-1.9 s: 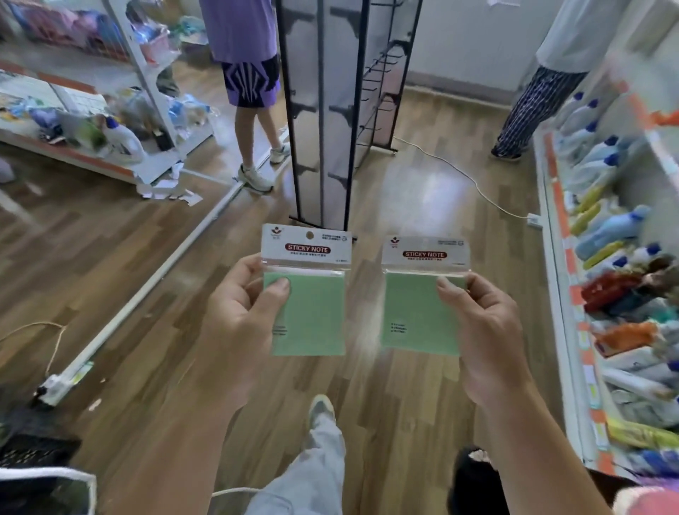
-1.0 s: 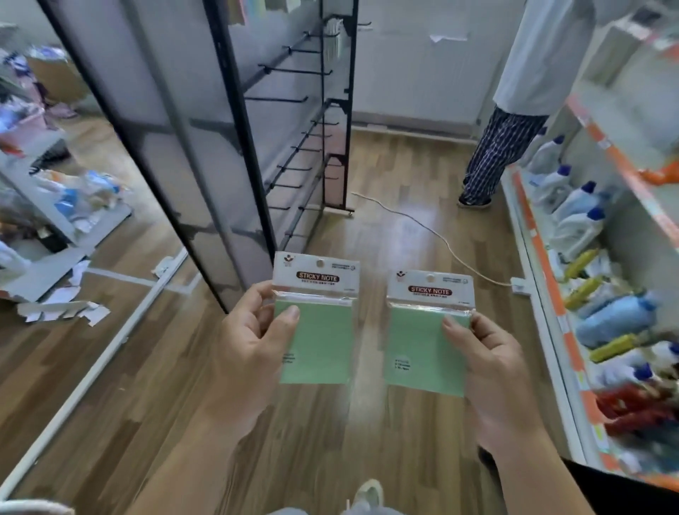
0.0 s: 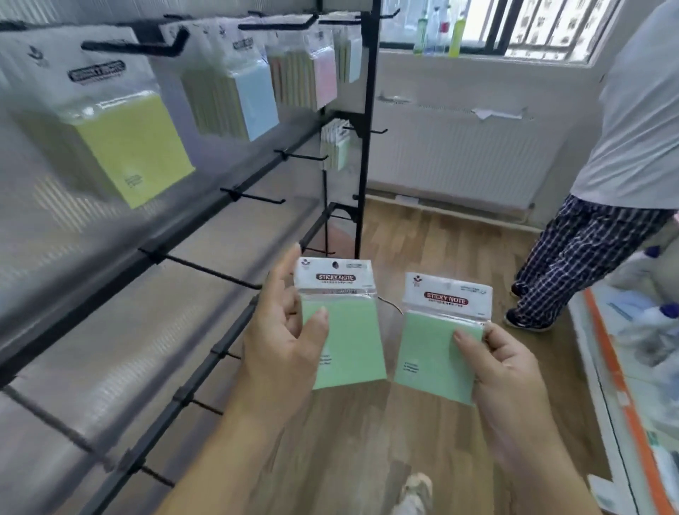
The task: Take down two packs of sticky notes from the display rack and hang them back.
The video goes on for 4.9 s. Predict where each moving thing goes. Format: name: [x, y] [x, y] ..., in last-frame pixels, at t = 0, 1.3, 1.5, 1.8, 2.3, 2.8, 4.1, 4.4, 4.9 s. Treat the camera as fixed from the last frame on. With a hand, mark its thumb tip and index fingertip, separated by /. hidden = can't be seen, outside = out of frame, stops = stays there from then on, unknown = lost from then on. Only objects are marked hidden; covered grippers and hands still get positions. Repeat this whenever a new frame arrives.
green sticky note pack: [341, 323] [394, 51] [403, 36] [401, 37] [391, 44] [360, 43] hidden hidden hidden
green sticky note pack: [442, 338] [396, 129] [400, 122] [399, 131] [400, 142] [378, 140] [377, 111] hidden hidden
left hand: [327, 307]/[304, 249] [388, 52]/[390, 21] [397, 36]/[397, 7] [397, 36]/[397, 6] [388, 43]/[384, 12] [357, 59]/[352, 33] [364, 177]/[332, 180] [367, 222]/[323, 245] [357, 474]/outside
right hand: [456, 333]/[443, 321] [395, 123]/[390, 100] [397, 118]/[386, 109] [390, 127]/[384, 120] [392, 139]/[386, 130] [379, 144]/[366, 130] [361, 153]/[333, 147] [356, 203]/[320, 198] [330, 420]/[277, 444]

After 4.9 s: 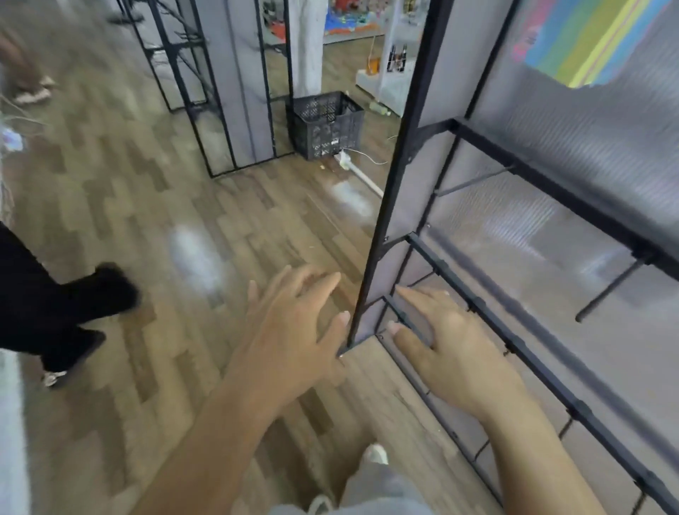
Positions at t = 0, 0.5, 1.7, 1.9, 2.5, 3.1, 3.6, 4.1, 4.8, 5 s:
left hand: [345, 307]/[338, 266] [242, 178]/[236, 163] [101, 19]/[101, 17] [95, 6]/[94, 5] outside outside outside outside outside outside
right hand: [391, 321]/[396, 282] [275, 175]/[280, 162] [127, 21]/[142, 18] [121, 4]/[134, 2] outside outside outside outside outside outside

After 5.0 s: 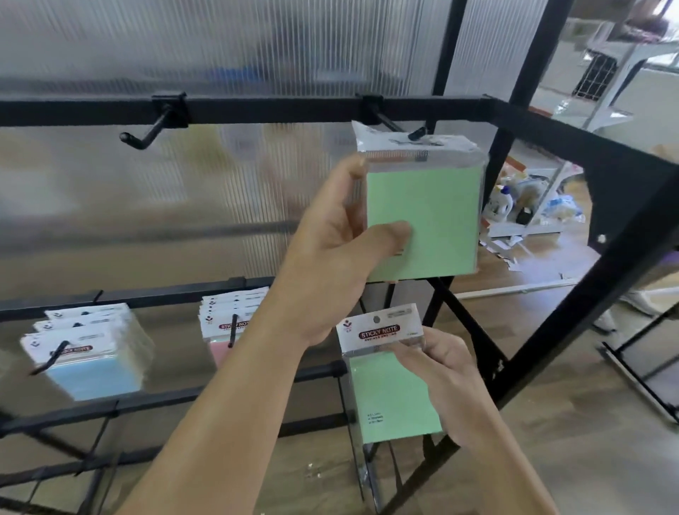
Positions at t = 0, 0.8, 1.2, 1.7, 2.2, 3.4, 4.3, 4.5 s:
green sticky note pack: [421, 204] [599, 482] outside outside outside outside outside outside
green sticky note pack: [389, 374] outside outside outside outside outside outside outside
left hand: [407, 229]/[408, 173] [594, 479]/[606, 459] outside outside outside outside outside outside
right hand: [398, 341]/[375, 338] [639, 490]/[640, 491] outside outside outside outside outside outside

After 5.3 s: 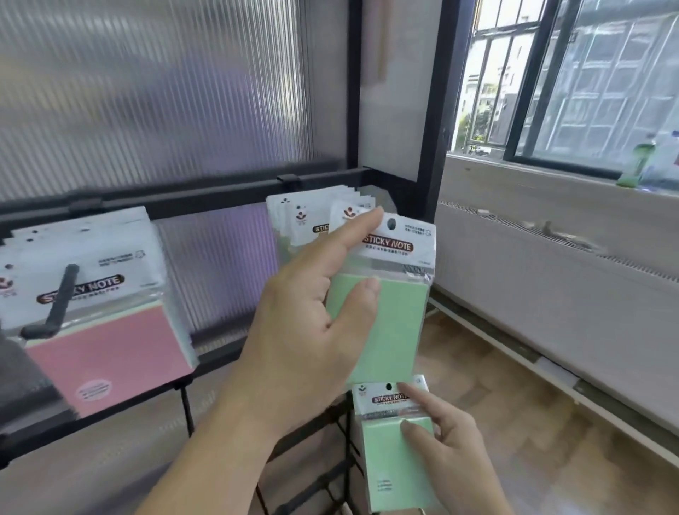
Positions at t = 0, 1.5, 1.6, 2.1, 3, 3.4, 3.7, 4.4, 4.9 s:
green sticky note pack: [380, 297] [355, 262] [353, 262] [352, 261] hidden hidden hidden hidden hidden
green sticky note pack: [398, 444] [396, 446] [392, 441] [350, 378] [285, 454] hidden hidden hidden hidden
left hand: [378, 280]/[394, 211] [347, 310]/[344, 242] [346, 312]/[341, 244] [324, 333]/[317, 260] outside unknown
right hand: [406, 435]/[390, 398] [402, 440]/[386, 405] [396, 438]/[381, 402] [360, 387]/[349, 339] outside unknown

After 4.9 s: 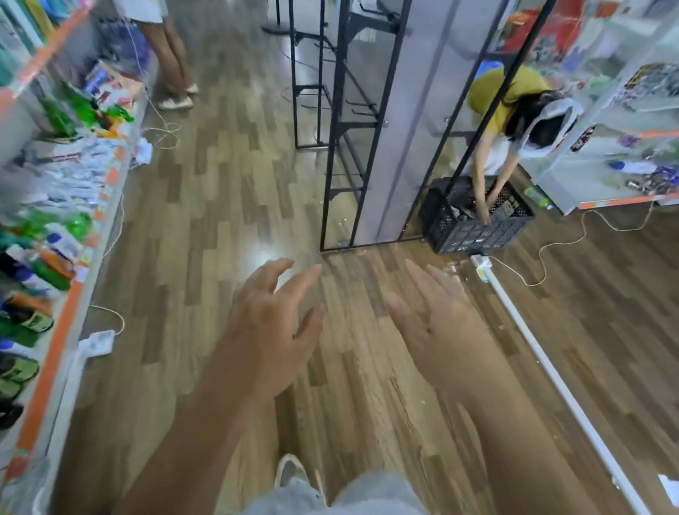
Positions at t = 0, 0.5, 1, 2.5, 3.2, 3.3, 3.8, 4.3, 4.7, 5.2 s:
blue sticky note pack: hidden hidden outside outside outside outside [320, 4] [300, 27] [295, 53] [345, 127]
pink sticky note pack: hidden hidden [356, 18] [356, 18] [338, 5] outside [311, 8] [279, 45] [258, 74] [280, 141]
left hand: [322, 304]/[315, 267] [302, 126]/[300, 109] [263, 44]/[260, 38] outside outside outside outside [305, 23]/[309, 18] [294, 41]/[303, 46] [349, 111]/[359, 123]
right hand: [392, 296]/[405, 257] [336, 119]/[349, 126] [296, 45]/[307, 44] [350, 12]/[356, 7] outside outside outside [280, 37]/[288, 35] [255, 69]/[261, 62] [277, 135]/[282, 135]

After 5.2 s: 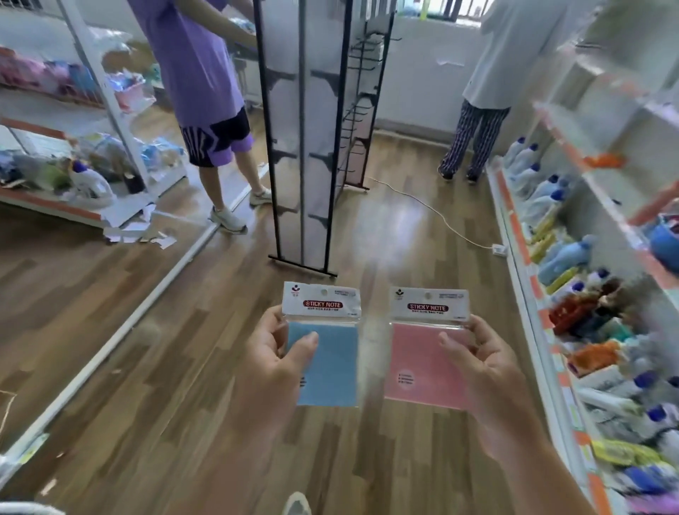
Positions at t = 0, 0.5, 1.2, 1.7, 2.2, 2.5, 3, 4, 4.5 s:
blue sticky note pack: [321, 345] [387, 190] [416, 95] [419, 63] [412, 51] [395, 49] [382, 53] [381, 51] [373, 55]
pink sticky note pack: [428, 348] [442, 200] [448, 107] [441, 77] [425, 59] [407, 54] [385, 58] [384, 51] [380, 53]
left hand: [315, 339]/[315, 314] [384, 189]/[384, 175] [415, 97]/[406, 73] [417, 64]/[416, 51] [410, 48]/[408, 44] [392, 47]/[392, 40] [381, 51]/[375, 46] [377, 54]/[378, 42] [373, 59]/[368, 47]
right hand: [436, 335]/[436, 313] [449, 197]/[452, 179] [452, 105]/[452, 95] [443, 76]/[442, 68] [428, 55]/[430, 42] [407, 52]/[404, 41] [386, 55]/[379, 47] [385, 48]/[381, 36] [380, 51]/[376, 40]

